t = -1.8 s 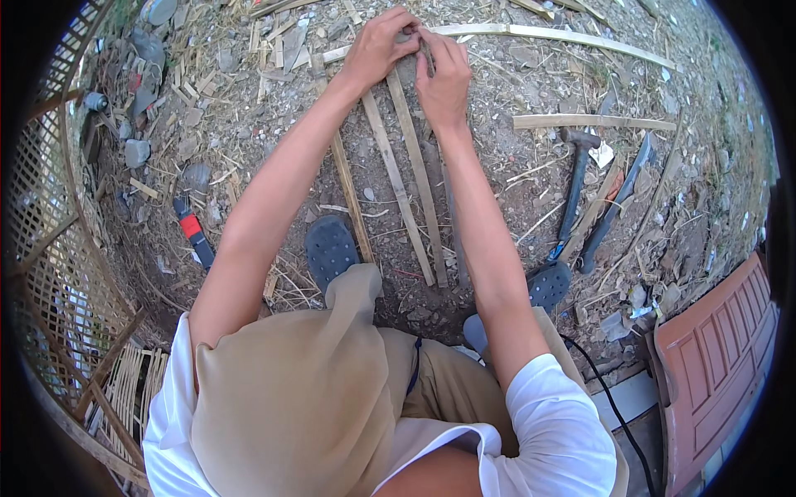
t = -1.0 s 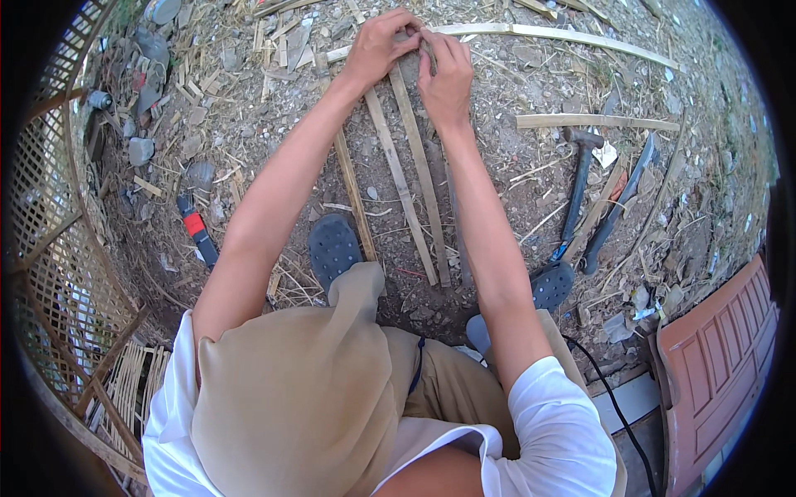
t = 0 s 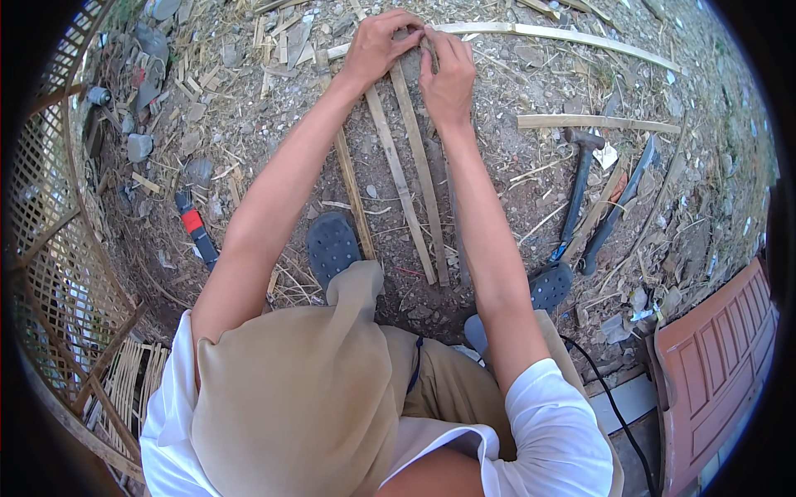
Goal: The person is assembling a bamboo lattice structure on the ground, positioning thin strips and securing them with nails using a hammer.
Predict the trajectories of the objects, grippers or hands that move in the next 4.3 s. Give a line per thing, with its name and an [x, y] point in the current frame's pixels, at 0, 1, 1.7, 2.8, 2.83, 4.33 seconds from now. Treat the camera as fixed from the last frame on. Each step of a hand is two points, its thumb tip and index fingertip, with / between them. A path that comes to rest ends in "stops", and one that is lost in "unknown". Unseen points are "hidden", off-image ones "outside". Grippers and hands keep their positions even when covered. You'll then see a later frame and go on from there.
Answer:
hammer with dark blue handle: [578, 185] [578, 185] [468, 55] [457, 65] [458, 64] [449, 67]
thin bamboo strip with a grayish end: [450, 174] [451, 160] stops
right hand: [426, 51]/[426, 29] [567, 198]/[581, 200] [467, 78]/[483, 83] [457, 90]/[470, 87] [456, 90]/[470, 88] [459, 87]/[472, 80]

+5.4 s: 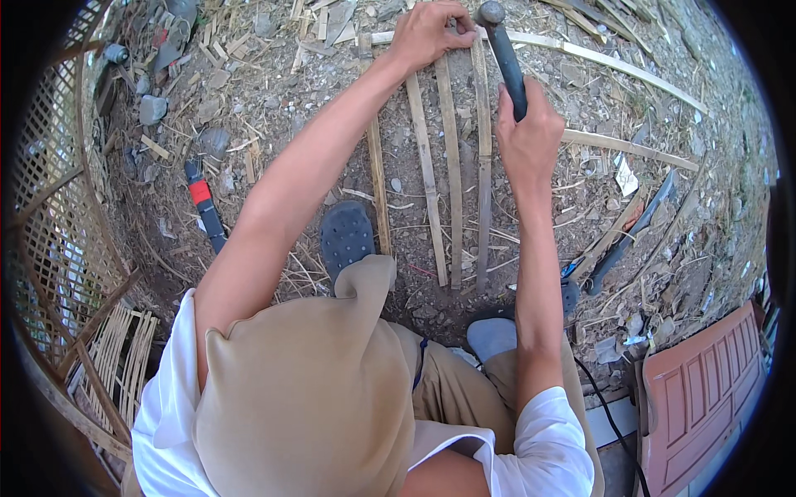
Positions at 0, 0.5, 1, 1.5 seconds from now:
hammer with dark blue handle: [510, 70] [512, 74] [512, 100] [582, 106]
left hand: [478, 37]/[472, 31] [472, 40]/[471, 30] [478, 45]/[461, 25] [471, 43]/[456, 19]
right hand: [507, 90]/[518, 84] [507, 93]/[519, 92] [486, 110]/[509, 116] [574, 124]/[586, 131]

